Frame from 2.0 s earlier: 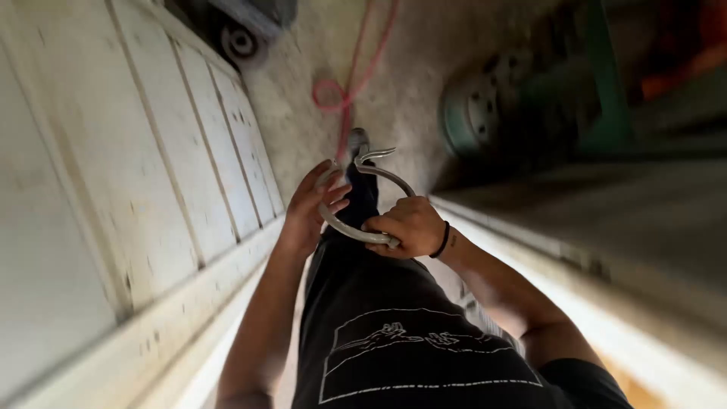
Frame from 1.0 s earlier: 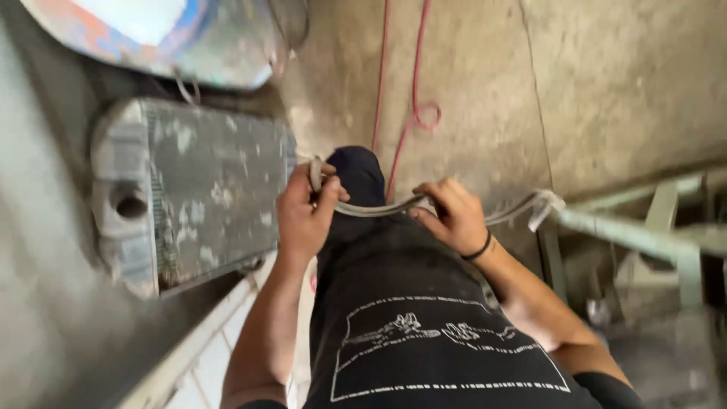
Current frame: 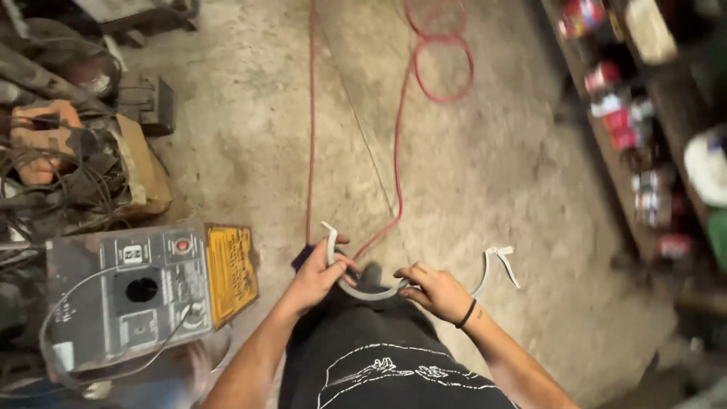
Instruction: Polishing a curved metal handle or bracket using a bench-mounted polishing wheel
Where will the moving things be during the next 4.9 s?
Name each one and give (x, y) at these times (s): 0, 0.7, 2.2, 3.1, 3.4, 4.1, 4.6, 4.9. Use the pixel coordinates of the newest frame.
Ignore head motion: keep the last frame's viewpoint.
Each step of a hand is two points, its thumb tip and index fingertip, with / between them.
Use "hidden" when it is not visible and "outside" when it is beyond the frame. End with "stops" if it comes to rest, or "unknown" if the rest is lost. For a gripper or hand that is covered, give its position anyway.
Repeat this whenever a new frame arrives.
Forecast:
curved metal band clamp: (379, 295) outside outside outside outside outside outside outside
left hand: (344, 265)/(347, 240) outside outside outside outside outside outside outside
right hand: (399, 291)/(396, 274) outside outside outside outside outside outside outside

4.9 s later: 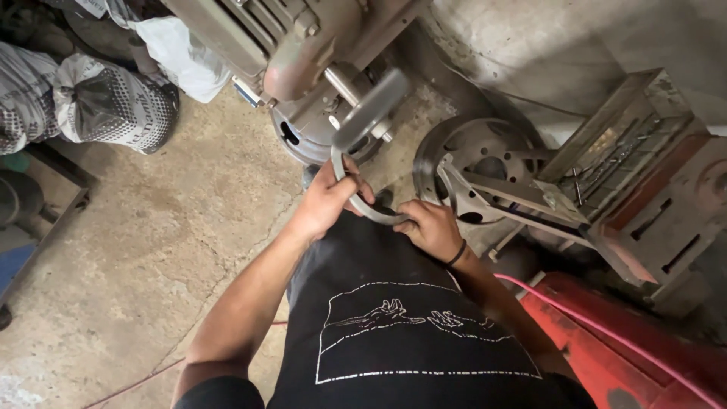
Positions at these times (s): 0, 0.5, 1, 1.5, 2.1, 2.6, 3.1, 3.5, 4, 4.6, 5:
curved metal band clamp: (363, 208) (366, 200) (362, 197) (357, 198) (357, 185) (356, 177) (366, 177) (372, 182) (363, 187) (356, 177) (353, 174)
left hand: (361, 180)/(359, 172) (360, 172)/(364, 161) (380, 216)/(376, 177) (388, 222)/(376, 199) (377, 209)/(371, 186) (370, 189)/(366, 174) (388, 188)/(383, 179) (397, 196)/(393, 191) (385, 200)/(382, 194) (378, 187)/(376, 183) (376, 181)/(373, 178)
right hand: (392, 229)/(398, 210) (388, 223)/(396, 207) (395, 231)/(403, 214) (392, 240)/(400, 223) (386, 230)/(393, 219) (380, 215)/(389, 205) (396, 219)/(401, 210) (400, 228)/(407, 216) (395, 228)/(406, 214) (388, 219)/(400, 206) (383, 213)/(394, 205)

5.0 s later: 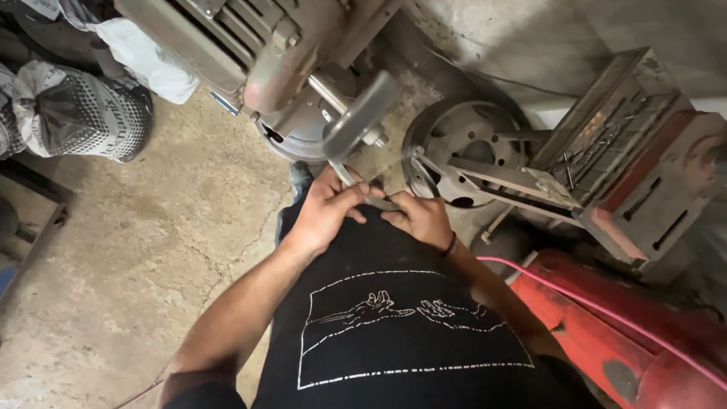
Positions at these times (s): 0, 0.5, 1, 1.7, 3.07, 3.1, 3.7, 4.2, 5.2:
curved metal band clamp: (346, 178) (344, 175) (346, 169) (356, 178) (310, 184) (309, 181) (289, 158) (310, 160) (292, 155)
left hand: (372, 186)/(368, 182) (366, 184)/(362, 179) (365, 172)/(360, 170) (369, 194)/(364, 186) (268, 231)/(253, 220) (266, 233)/(254, 221) (258, 199)/(240, 201) (284, 192)/(267, 192) (261, 200)/(246, 195)
right hand: (380, 215)/(390, 205) (377, 209)/(388, 202) (376, 199)/(386, 193) (374, 202)/(385, 195) (351, 199)/(368, 224) (352, 200)/(369, 224) (355, 184)/(351, 194) (376, 188)/(372, 201) (358, 178)/(357, 190)

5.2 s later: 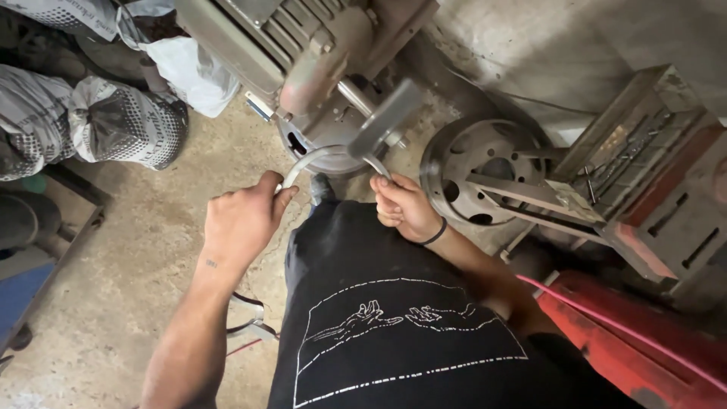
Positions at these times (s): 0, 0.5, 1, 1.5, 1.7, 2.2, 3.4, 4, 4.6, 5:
curved metal band clamp: (318, 153) (336, 149) (314, 147) (331, 163) (334, 161) (314, 150) (315, 149) (299, 153) (303, 150) (312, 163)
left hand: (288, 193)/(274, 189) (308, 185)/(296, 184) (286, 198)/(271, 197) (305, 199)/(292, 195) (305, 196)/(291, 194) (288, 205)/(274, 207) (284, 207)/(271, 207) (281, 215)/(266, 215) (281, 217)/(266, 216) (291, 234)/(276, 241)
right hand: (379, 178)/(378, 189) (394, 175)/(392, 185) (368, 167)/(366, 175) (401, 204)/(387, 198) (404, 201)/(384, 195) (378, 174)/(377, 176) (379, 188)/(389, 181) (374, 178)/(381, 174) (374, 177)/(380, 171) (390, 182)/(390, 179)

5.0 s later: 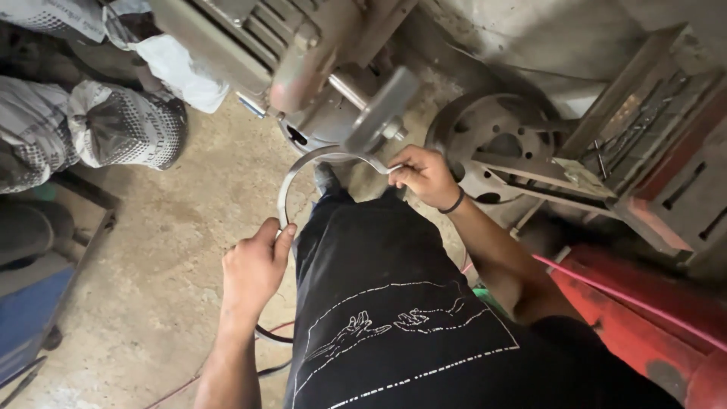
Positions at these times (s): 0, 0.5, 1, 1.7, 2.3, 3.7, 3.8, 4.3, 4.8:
curved metal band clamp: (309, 156) (308, 149) (289, 148) (290, 143) (328, 149) (333, 148) (334, 148) (335, 148) (325, 144)
left hand: (293, 230)/(279, 237) (297, 230)/(282, 239) (285, 227)/(270, 238) (282, 225)/(266, 235) (315, 212)/(300, 218) (311, 164)/(286, 173) (315, 164)/(289, 173) (317, 163)/(292, 172) (303, 168)/(281, 175)
right hand: (391, 170)/(390, 167) (387, 153)/(383, 152) (374, 148)/(370, 158) (374, 148)/(371, 161) (423, 163)/(423, 161) (403, 168)/(393, 188) (405, 168)/(396, 189) (406, 167)/(398, 189) (393, 158)/(387, 181)

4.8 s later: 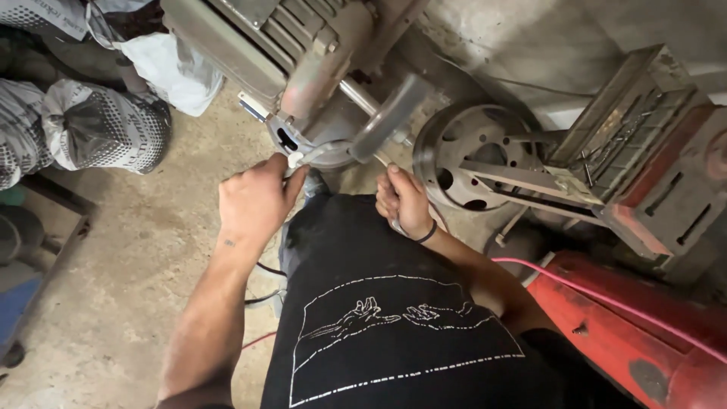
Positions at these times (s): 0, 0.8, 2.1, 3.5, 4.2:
curved metal band clamp: (325, 149) (397, 145) (412, 134) (333, 147) (332, 151)
left hand: (303, 173)/(280, 180) (340, 165)/(324, 166) (355, 159)/(339, 156) (311, 159)/(316, 161) (309, 166)/(313, 167)
right hand: (392, 164)/(385, 186) (432, 176)/(418, 198) (452, 155)/(442, 177) stops

